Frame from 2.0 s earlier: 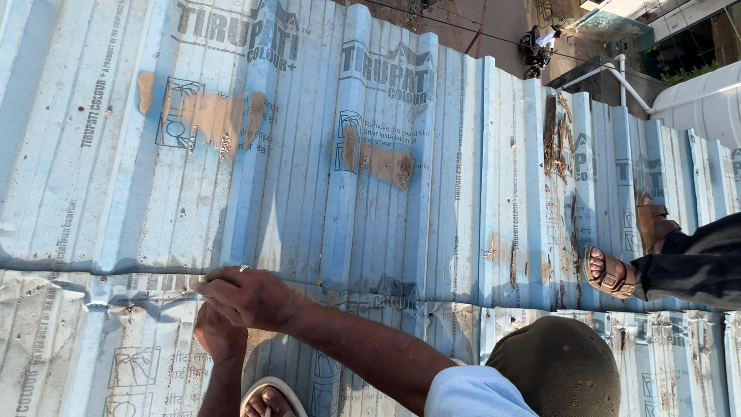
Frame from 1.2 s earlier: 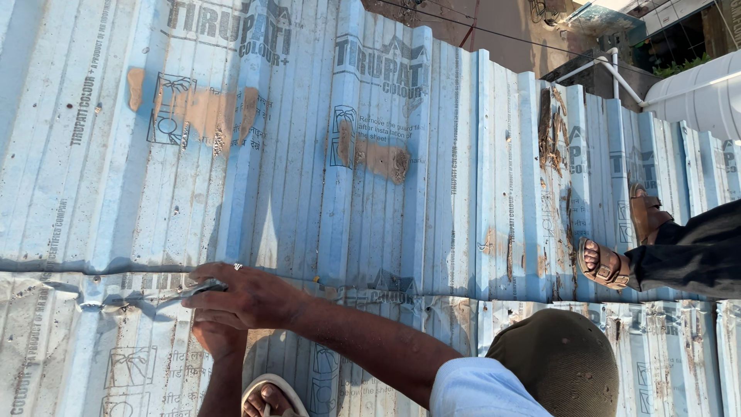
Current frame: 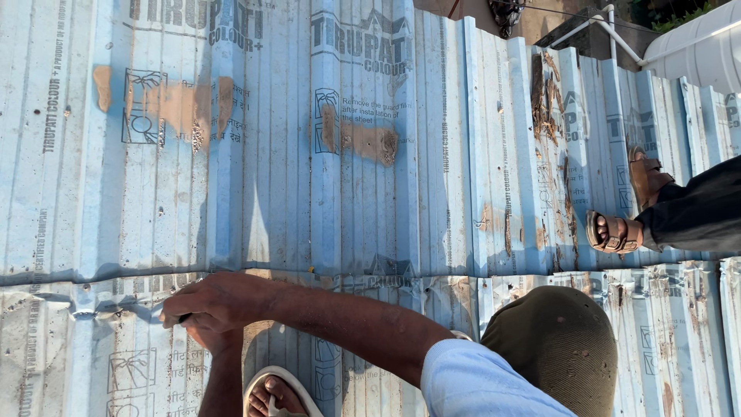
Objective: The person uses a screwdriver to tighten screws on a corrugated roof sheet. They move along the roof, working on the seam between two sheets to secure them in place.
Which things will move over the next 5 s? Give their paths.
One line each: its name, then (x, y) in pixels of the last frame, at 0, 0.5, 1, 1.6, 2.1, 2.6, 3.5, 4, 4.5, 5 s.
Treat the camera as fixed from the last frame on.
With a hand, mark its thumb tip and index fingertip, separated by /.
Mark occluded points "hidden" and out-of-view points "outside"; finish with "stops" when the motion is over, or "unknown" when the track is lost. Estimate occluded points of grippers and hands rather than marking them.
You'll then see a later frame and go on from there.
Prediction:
black-handled screwdriver: (176, 317) (184, 301) (189, 312) (173, 319) (227, 275) (211, 287) (214, 280) (195, 266) (167, 247) (242, 236)
small grey scrap piece: hidden hidden hidden hidden (212, 298) (211, 293) (214, 292) (214, 291) (214, 290) (192, 314)
left hand: (226, 291)/(204, 289) (227, 287)/(213, 286) (230, 290)/(214, 280) (227, 291)/(218, 286) (217, 296)/(201, 294) (213, 290)/(207, 285) (218, 287)/(213, 282) (228, 286)/(216, 276) (222, 284)/(210, 279) (196, 309)/(191, 306)
right hand: (183, 325)/(166, 314) (191, 316)/(177, 302) (192, 331)/(180, 310) (190, 321)/(167, 318) (235, 273)/(246, 256) (240, 288)/(241, 279) (233, 301)/(239, 285) (220, 316)/(223, 307) (183, 261)/(174, 242) (248, 246)/(245, 230)

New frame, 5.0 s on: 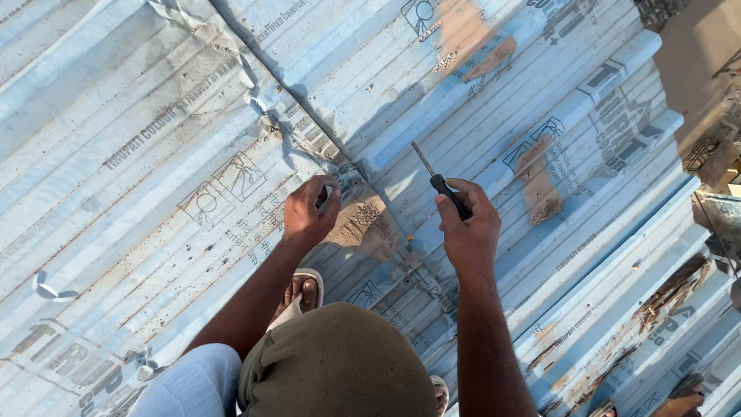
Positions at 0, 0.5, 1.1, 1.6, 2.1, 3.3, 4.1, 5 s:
black-handled screwdriver: (441, 185) (342, 151) (283, 84) (291, 73) (278, 63) (284, 75) stops
small grey scrap piece: (328, 191) (226, 195) (101, 171) stops
left hand: (334, 190)/(332, 185) (217, 212)/(224, 189) (110, 180)/(95, 168) (117, 180)/(100, 168) (116, 187)/(104, 178) (112, 180)/(101, 171) (111, 180)/(100, 172) (106, 178)/(96, 169)
right hand: (439, 198)/(445, 182) (340, 157)/(343, 139) (286, 86)/(293, 79) (296, 62)/(306, 67) (280, 52)/(293, 53) (285, 69)/(298, 68) (283, 67)/(296, 66) (284, 61)/(297, 60)

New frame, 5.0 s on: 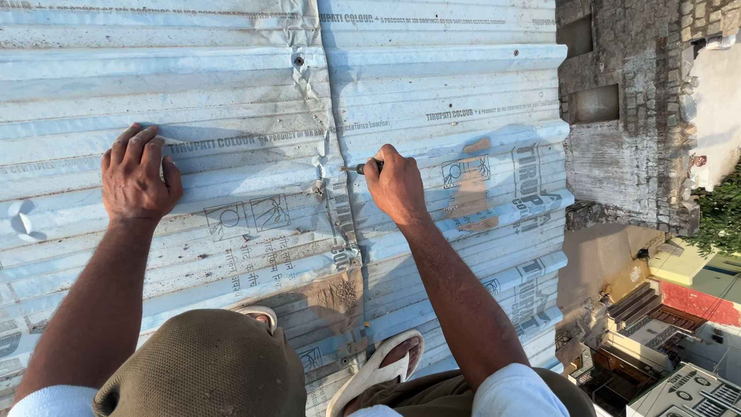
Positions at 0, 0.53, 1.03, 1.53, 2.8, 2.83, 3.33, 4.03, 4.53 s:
black-handled screwdriver: (364, 168) (362, 169) (356, 169) hidden hidden hidden (379, 171) (380, 172) (371, 162)
small grey scrap piece: (162, 145) (165, 152) (168, 160) (159, 147) (161, 147) (159, 146) (146, 137) hidden hidden
left hand: (164, 157)/(159, 146) (165, 160)/(161, 147) (168, 162)/(162, 149) (158, 162)/(152, 140) (169, 167)/(161, 141) (170, 167)/(162, 142) (169, 160)/(158, 137) (333, 171)/(334, 154) (357, 150)/(348, 163)
right hand: (370, 163)/(379, 168) (363, 167)/(371, 168) (367, 168)/(372, 177) (348, 198)/(355, 197) (337, 156)/(345, 145) (340, 153)/(348, 143) (370, 140)/(391, 139) (374, 152)/(394, 147) (343, 150)/(363, 143)

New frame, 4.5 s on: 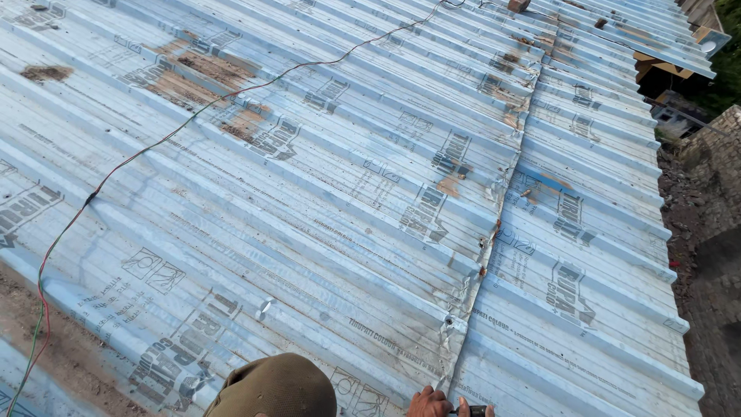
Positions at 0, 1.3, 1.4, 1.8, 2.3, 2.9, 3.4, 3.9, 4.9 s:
black-handled screwdriver: (472, 411) outside (465, 411) (460, 400) (472, 413) (462, 404) (450, 411) (450, 401) (467, 408)
left hand: (463, 401)/(450, 410) outside/(442, 415) outside/(442, 414) (444, 406)/(448, 404) outside/(441, 409) (443, 413)/(447, 404) (444, 415)/(445, 407) (446, 412)/(443, 404) (445, 405)/(444, 406)
right hand: (454, 386)/(472, 392) (472, 409)/(484, 415) (466, 407)/(475, 408) (452, 398)/(462, 393) (467, 405)/(486, 407) (456, 400)/(466, 395) (467, 407)/(471, 411) (459, 402)/(469, 398) (458, 394)/(482, 401)

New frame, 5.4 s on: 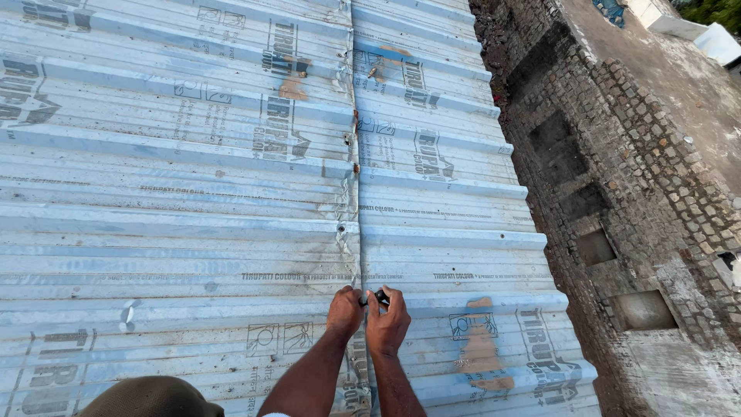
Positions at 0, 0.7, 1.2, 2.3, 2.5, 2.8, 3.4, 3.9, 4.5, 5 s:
right hand: (368, 290)/(382, 288) (371, 290)/(384, 287) (362, 288)/(379, 280) (374, 294)/(384, 287) (373, 292)/(391, 285) (370, 282)/(381, 277) (369, 286)/(380, 280) (369, 295)/(378, 284) (371, 288)/(382, 280) (357, 286)/(364, 273)

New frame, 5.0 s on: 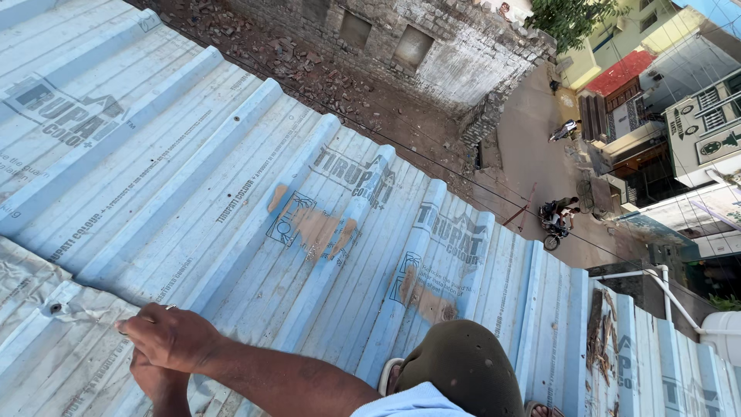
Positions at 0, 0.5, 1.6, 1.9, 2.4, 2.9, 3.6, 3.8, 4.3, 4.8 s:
black-handled screwdriver: (142, 326) (147, 326) hidden hidden (169, 333) (170, 333) (166, 337) (165, 339) (160, 336) (163, 348)
left hand: (181, 328)/(157, 322) (176, 339)/(166, 344) (172, 331)/(169, 336) stops
right hand: (131, 343)/(122, 325) (144, 337)/(139, 318) (153, 351)/(153, 342) (153, 339)/(159, 336) (177, 319)/(184, 312) (181, 319)/(195, 308) (175, 328)/(197, 324) (176, 335)/(190, 311) (180, 337)/(185, 316) (197, 338)/(203, 330)

